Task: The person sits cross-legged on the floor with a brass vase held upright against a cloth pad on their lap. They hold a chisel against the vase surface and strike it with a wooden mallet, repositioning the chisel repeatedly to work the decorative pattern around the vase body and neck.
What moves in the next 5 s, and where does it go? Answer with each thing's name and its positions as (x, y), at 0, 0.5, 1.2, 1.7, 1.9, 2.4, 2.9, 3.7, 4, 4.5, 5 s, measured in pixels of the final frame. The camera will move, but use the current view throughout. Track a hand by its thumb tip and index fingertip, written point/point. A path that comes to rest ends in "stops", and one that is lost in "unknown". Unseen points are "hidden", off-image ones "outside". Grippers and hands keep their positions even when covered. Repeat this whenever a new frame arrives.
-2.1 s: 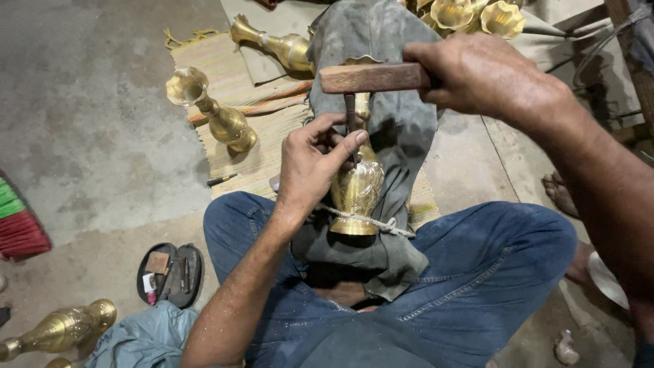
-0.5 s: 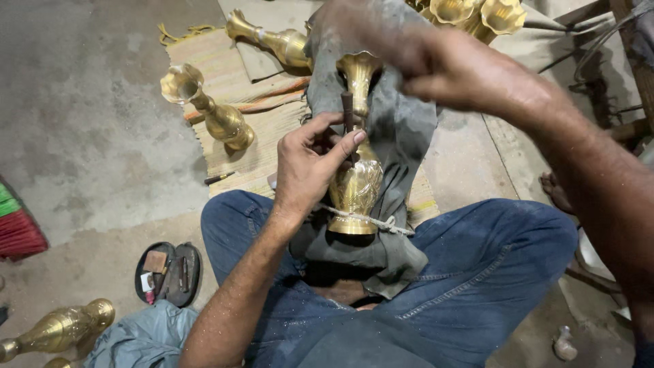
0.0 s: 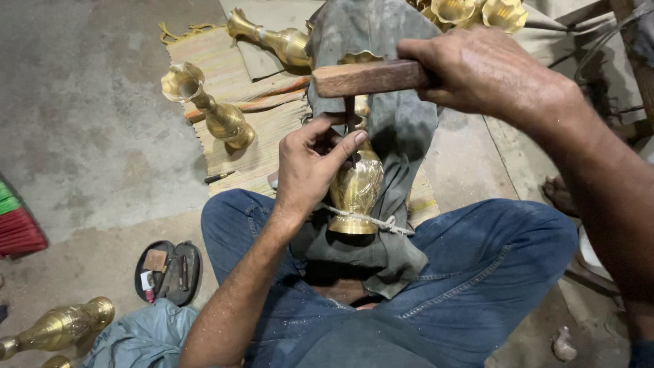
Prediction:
wooden mallet stick: (376, 78) (373, 77) (383, 29) (376, 76) (376, 41) (378, 40) (374, 41) (391, 92) (368, 125) (353, 143) (359, 148)
dark metal chisel: (350, 124) (351, 123) (347, 123) (349, 124) (346, 124) (348, 125) (347, 126) (251, 193) (280, 204) (300, 178) (293, 173)
left hand: (359, 138)/(354, 120) (359, 135)/(356, 122) (355, 137)/(352, 118) (357, 140)/(350, 123) (355, 137)/(348, 119) (359, 138)/(352, 120) (355, 142)/(348, 122) (262, 192)/(254, 181) (294, 215)/(290, 201) (317, 170)/(310, 173) (301, 178)/(300, 175)
right hand: (422, 89)/(417, 66) (417, 97)/(421, 81) (409, 83)/(409, 52) (430, 86)/(425, 69) (410, 82)/(420, 59) (416, 81)/(422, 60) (417, 87)/(418, 70) (398, 131)/(406, 105) (375, 162)/(382, 138) (368, 187)/(365, 125) (376, 190)/(360, 138)

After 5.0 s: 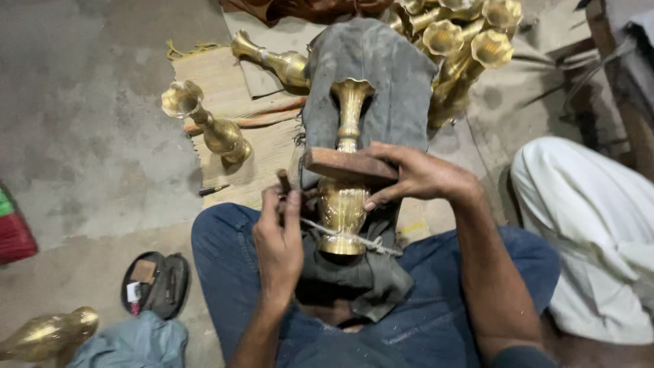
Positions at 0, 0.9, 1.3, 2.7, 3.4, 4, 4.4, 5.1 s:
wooden mallet stick: (353, 167) (348, 151) (376, 103) (373, 104) (379, 96) (382, 89) (400, 75) (372, 116)
dark metal chisel: (286, 189) (277, 202) (310, 157) (337, 147) stops
left hand: (294, 195)/(294, 191) (301, 203)/(296, 191) (323, 170)/(319, 149) (343, 159)/(332, 140) (343, 163)/(331, 143) (344, 160)/(334, 141) (344, 160)/(335, 144) (348, 158)/(338, 137)
right hand: (368, 209)/(354, 157) (364, 192)/(354, 148) (390, 148)/(394, 107) (393, 135)/(395, 99) (389, 148)/(389, 126) (389, 153)/(382, 119) (393, 128)/(403, 121) (389, 148)/(390, 120)

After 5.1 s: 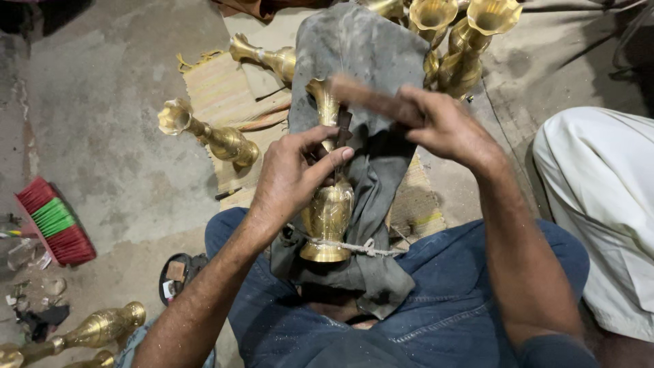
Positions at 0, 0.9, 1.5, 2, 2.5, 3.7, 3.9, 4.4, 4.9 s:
wooden mallet stick: (380, 102) (348, 50) (331, 63) (373, 98) (396, 88) (399, 78) (388, 103) (398, 71) (382, 104)
dark metal chisel: (341, 141) (300, 178) (309, 149) (344, 143) stops
left hand: (349, 153)/(339, 132) (316, 182)/(311, 158) (319, 159)/(317, 138) (350, 157)/(352, 141) (350, 160)/(349, 143) (351, 161)/(349, 142) (351, 161)/(354, 144) (351, 161)/(354, 142) (351, 156)/(356, 138)
right hand: (401, 134)/(401, 104) (351, 95)/(367, 69) (353, 102)/(361, 60) (403, 135)/(397, 94) (414, 131)/(421, 105) (411, 129)/(401, 94) (422, 132)/(418, 115) (394, 130)/(398, 104) (417, 137)/(418, 102)

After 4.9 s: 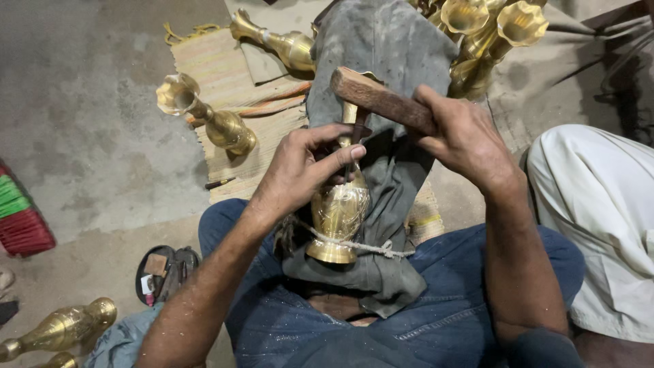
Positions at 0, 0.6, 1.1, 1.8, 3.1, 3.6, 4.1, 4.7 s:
wooden mallet stick: (386, 102) (371, 182) (393, 155) (385, 94) (393, 111) (409, 88) (426, 77) (399, 106)
dark metal chisel: (356, 138) (311, 185) (305, 183) (362, 147) (357, 148) stops
left hand: (359, 153)/(363, 134) (316, 193)/(311, 186) (315, 190)/(305, 173) (363, 163)/(357, 133) (361, 168)/(352, 142) stops
right hand: (418, 139)/(423, 104) (362, 217)/(385, 182) (383, 194)/(397, 168) (401, 133)/(409, 97) (412, 135)/(419, 118) (410, 140)/(413, 114) (407, 127)/(416, 91) (412, 141)/(406, 111)

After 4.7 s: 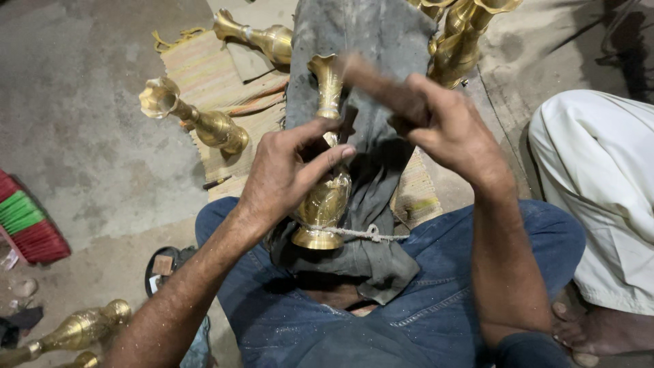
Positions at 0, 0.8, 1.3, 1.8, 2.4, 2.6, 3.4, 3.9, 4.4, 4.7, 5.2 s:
wooden mallet stick: (386, 90) (380, 99) (394, 78) (391, 86) (403, 64) (407, 59) (388, 93) (410, 57) (385, 101) (391, 87) (409, 60)
right hand: (403, 124)/(394, 94) (400, 127)/(404, 102) (396, 123)/(401, 98) (404, 129)/(404, 100) (409, 126)/(405, 108) (404, 123)/(401, 100) (396, 122)/(400, 89) (403, 119)/(404, 99) (405, 129)/(409, 107) (398, 122)/(397, 90) (402, 122)/(400, 98)

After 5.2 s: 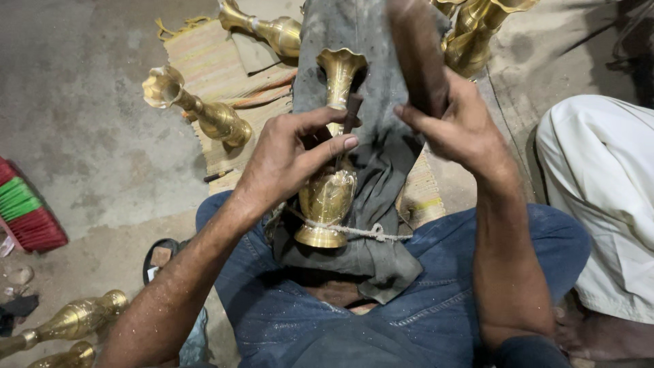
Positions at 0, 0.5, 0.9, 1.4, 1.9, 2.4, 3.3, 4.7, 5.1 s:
wooden mallet stick: (418, 57) (388, 97) (406, 47) (390, 74) (400, 34) (386, 67) (388, 35) (365, 52) (366, 56)
left hand: (352, 145)/(348, 121) (352, 147)/(348, 122) (353, 140)/(344, 115) (355, 133)/(345, 111) (353, 126)/(346, 110) stops
right hand: (408, 120)/(407, 96) (407, 126)/(410, 103) (419, 108)/(416, 89) (419, 100)/(421, 73) (417, 100)/(419, 67) (423, 89)/(422, 65) (414, 86)/(413, 50) (414, 71)/(407, 39) (416, 69)/(410, 42)

